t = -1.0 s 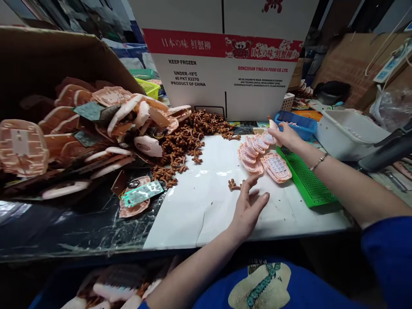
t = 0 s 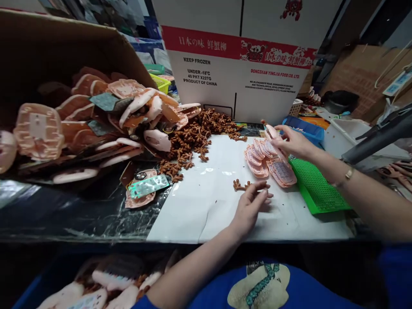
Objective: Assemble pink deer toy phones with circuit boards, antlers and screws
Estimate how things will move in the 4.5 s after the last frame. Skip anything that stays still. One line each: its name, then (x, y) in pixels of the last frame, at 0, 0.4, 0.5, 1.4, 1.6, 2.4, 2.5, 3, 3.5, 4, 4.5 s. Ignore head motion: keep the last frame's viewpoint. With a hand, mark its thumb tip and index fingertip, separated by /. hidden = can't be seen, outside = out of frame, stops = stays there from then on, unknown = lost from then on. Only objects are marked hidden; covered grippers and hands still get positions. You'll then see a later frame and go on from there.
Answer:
pink deer toy phone with antlers: (273, 135) (282, 198) (284, 200) (284, 208) (286, 205) (284, 213) (284, 213) (286, 215) (274, 207) (280, 218) (279, 220)
left hand: (269, 189)/(269, 183) (286, 209)/(280, 186) (288, 213)/(280, 188) (285, 223)/(273, 188) (290, 227)/(276, 187) (282, 220)/(284, 201) (281, 220)/(283, 203) (283, 222)/(277, 205) (269, 206)/(265, 195) (284, 228)/(284, 208) (279, 215)/(275, 203)
right hand: (271, 143)/(273, 131) (282, 217)/(275, 183) (284, 220)/(278, 185) (289, 229)/(283, 194) (286, 225)/(289, 199) (289, 214)/(285, 203) (289, 215)/(286, 204) (290, 211)/(284, 203) (282, 215)/(278, 197) (290, 222)/(285, 203) (288, 211)/(283, 204)

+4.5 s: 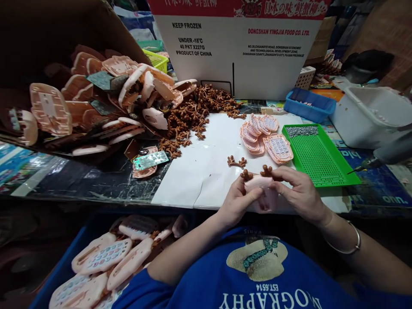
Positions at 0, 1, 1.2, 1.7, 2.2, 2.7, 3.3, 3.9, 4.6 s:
pink deer toy phone with antlers: (261, 191) (250, 176) (246, 172) (265, 176) (289, 184) (293, 189) stops
gray electric screwdriver: (393, 151) (393, 151) (393, 151) outside outside outside outside outside outside
left hand: (261, 186)/(261, 176) (258, 174)/(255, 161) (247, 166)/(253, 158) (269, 175)/(272, 163) (300, 176)/(293, 171) (301, 178)/(296, 176) stops
right hand: (271, 183)/(268, 177) (280, 184)/(275, 177) (359, 158)/(359, 134) (372, 126)/(386, 107) (358, 143)/(368, 129) (352, 144)/(362, 133) (359, 151)/(368, 129) (339, 156)/(346, 139) (343, 149)/(353, 140)

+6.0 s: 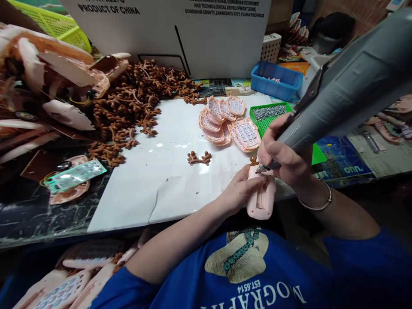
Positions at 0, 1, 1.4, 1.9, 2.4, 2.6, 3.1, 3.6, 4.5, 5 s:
pink deer toy phone with antlers: (261, 192) (249, 173) stops
gray electric screwdriver: hidden (376, 107) (363, 146) (348, 148) (348, 126) (369, 127) (356, 122) (372, 116) (318, 161) (321, 143)
left hand: (270, 178)/(265, 170) (253, 173)/(252, 161) (251, 172)/(249, 161) (251, 171)/(249, 160) (254, 171)/(252, 161) stops

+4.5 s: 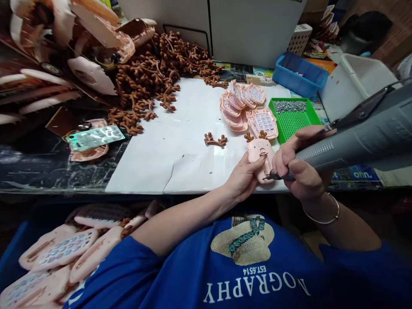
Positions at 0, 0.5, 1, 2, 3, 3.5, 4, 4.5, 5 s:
pink deer toy phone with antlers: (261, 160) (262, 161) (240, 161) (222, 167) outside outside hidden hidden hidden
gray electric screwdriver: (357, 144) (369, 125) (334, 94) stops
pink phone back shell: (89, 146) (89, 146) (89, 146) (89, 146) (89, 146) (89, 146) (89, 146) (90, 141) (89, 156)
green circuit board: (97, 137) (97, 137) (97, 137) (97, 137) (97, 137) (97, 137) (97, 137) (100, 143) (66, 143)
left hand: (271, 159)/(267, 148) (272, 157)/(266, 150) (237, 157)/(241, 150) (222, 169)/(221, 158) outside (54, 297)/(63, 269) (46, 138)/(42, 135) (103, 142)/(72, 121) (78, 149)/(82, 150)
right hand: (288, 164)/(296, 136) (306, 149)/(309, 124) (288, 169)/(304, 154) (242, 175)/(236, 159) unknown

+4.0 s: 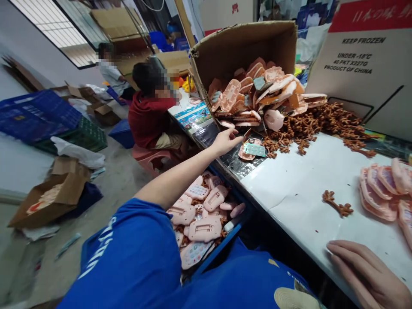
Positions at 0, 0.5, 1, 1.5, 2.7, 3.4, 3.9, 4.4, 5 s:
pink phone back shell: (248, 151) (253, 146) (251, 155) (282, 193) (338, 235) (340, 238) (334, 233) (323, 225) (333, 228)
green circuit board: (255, 150) (256, 150) (250, 145) (273, 170) (326, 188) (340, 215) (333, 211) (316, 201) (318, 197)
small round black speaker: hidden hidden hidden hidden hidden (353, 265) (344, 260) (334, 237) (347, 238)
left hand: (242, 138)/(239, 134) (258, 150)/(254, 134) (253, 150)/(249, 149) (279, 180)/(279, 178) (341, 199)/(319, 194) (370, 246)/(336, 218) (354, 231)/(331, 210) (332, 210)/(317, 207) (324, 205)/(319, 207)
right hand: (339, 265)/(327, 252) (319, 225)/(310, 219) (260, 175)/(253, 165) (296, 197)/(282, 190) (279, 201)/(269, 198) (367, 269)/(355, 253) (352, 266)/(339, 255) (340, 241)/(330, 239) (352, 239)/(344, 235)

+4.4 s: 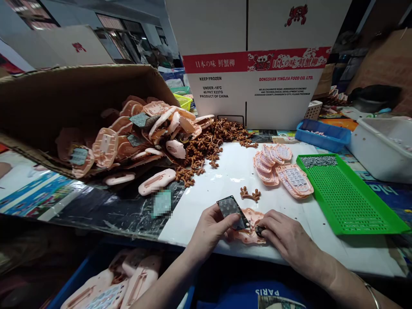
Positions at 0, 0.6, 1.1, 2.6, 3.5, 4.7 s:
pink phone back shell: (248, 227) (255, 224) (255, 224) (255, 224) (253, 220) (255, 219)
green circuit board: (232, 212) (232, 208) (231, 208) (256, 201) (282, 213) (269, 209)
small round black speaker: (260, 230) (266, 223) (264, 222) (261, 223) hidden hidden
left hand: (241, 214)/(238, 215) (236, 213)/(238, 214) (235, 212)/(235, 213) (259, 217)/(256, 210) (262, 227)/(264, 224) (261, 226)/(261, 226)
right hand: (264, 230)/(259, 234) (268, 222)/(265, 221) (269, 222)/(264, 219) (260, 208)/(263, 209) (282, 220)/(281, 218) (271, 213)/(267, 209)

